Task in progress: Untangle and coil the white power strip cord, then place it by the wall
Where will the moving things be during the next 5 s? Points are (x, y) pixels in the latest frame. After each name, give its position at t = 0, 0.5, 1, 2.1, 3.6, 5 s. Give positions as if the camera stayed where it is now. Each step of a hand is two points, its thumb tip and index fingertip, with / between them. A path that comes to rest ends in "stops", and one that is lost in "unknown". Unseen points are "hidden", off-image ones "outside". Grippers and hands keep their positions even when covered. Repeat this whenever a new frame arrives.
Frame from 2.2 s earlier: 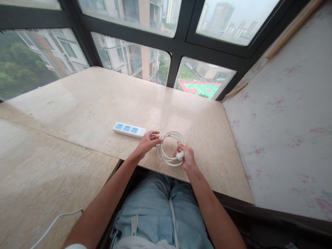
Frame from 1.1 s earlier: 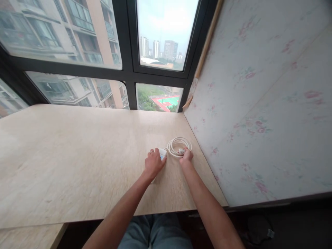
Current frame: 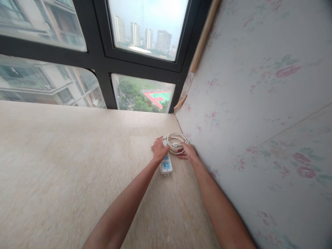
left hand: (167, 145)/(163, 137) (169, 145)/(168, 136) (171, 149)/(172, 145) (106, 203)/(114, 195) (106, 208)/(114, 200) (106, 207)/(112, 198)
right hand: (179, 143)/(180, 145) (180, 152)/(181, 144) (179, 151)/(176, 142) (127, 209)/(121, 209) (118, 216)/(113, 216) (118, 216)/(112, 218)

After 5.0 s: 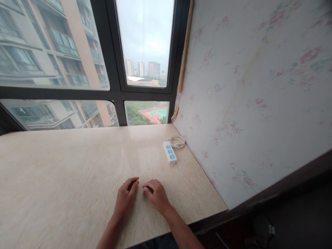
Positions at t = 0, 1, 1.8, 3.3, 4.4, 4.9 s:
white power strip with cord: (170, 152) (170, 152) (171, 152) (141, 156) stops
left hand: (138, 181)/(139, 179) (138, 180)/(139, 178) (136, 179)/(139, 177) (125, 179)/(127, 177) (118, 181)/(120, 179) (125, 174)/(127, 178)
right hand: (146, 188)/(142, 189) (157, 177)/(155, 178) (182, 149)/(177, 146) (142, 187)/(143, 185) (177, 162)/(180, 155) (170, 161)/(173, 154)

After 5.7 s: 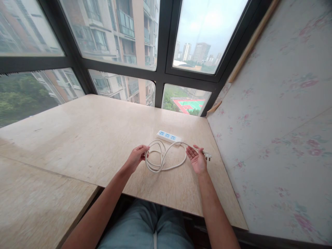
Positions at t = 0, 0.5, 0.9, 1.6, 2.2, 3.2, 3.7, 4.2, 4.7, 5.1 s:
left hand: (150, 147)/(147, 151) (106, 140)/(108, 140) (86, 143)/(86, 145) (94, 135)/(95, 137) (121, 143)/(120, 145) (131, 149)/(128, 145) (151, 154)/(155, 147) (129, 136)/(123, 128) (107, 139)/(110, 137) (109, 151)/(110, 148)
right hand: (202, 146)/(194, 146) (208, 149)/(203, 149) (212, 148)/(208, 152) (190, 149)/(188, 153) (184, 153)/(184, 152) (182, 152)/(183, 157) (175, 163)/(177, 158) (192, 151)/(193, 154) (205, 150)/(209, 156) (209, 151)/(213, 157)

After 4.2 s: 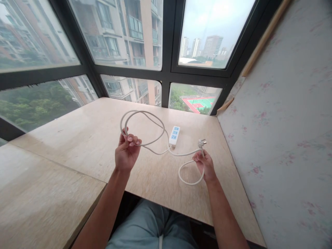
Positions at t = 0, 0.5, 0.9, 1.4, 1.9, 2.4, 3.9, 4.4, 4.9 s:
white power strip with cord: (174, 136) (170, 135) (169, 137) (168, 137) (167, 138) (164, 139) (153, 141) stops
left hand: (132, 137)/(126, 129) (113, 140)/(117, 137) (116, 150)/(117, 148) (118, 156)/(118, 151) (115, 155)/(112, 153) (96, 155)/(95, 156) (117, 143)/(122, 141) (147, 156)/(157, 153) (155, 177)/(157, 176)
right hand: (198, 153)/(200, 156) (214, 153)/(218, 158) (218, 153)/(223, 160) (224, 155)/(228, 162) (220, 155)/(224, 160) (224, 156)/(227, 161) (287, 190)/(261, 188) (162, 176)/(158, 176) (158, 170)/(161, 173)

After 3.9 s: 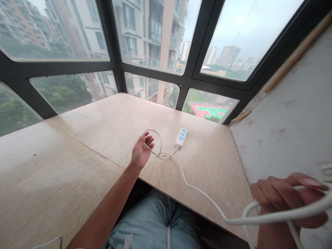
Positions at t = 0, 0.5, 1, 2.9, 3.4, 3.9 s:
white power strip with cord: (181, 137) (181, 136) (180, 137) (195, 140) (216, 142) (224, 147)
left hand: (145, 135)/(148, 133) (175, 149)/(182, 149) (181, 168)/(182, 167) unknown
right hand: (306, 195)/(282, 190) (188, 167)/(181, 168) (181, 163)/(182, 167) (201, 156)/(198, 156) (209, 152)/(209, 152) (208, 149)/(208, 148)

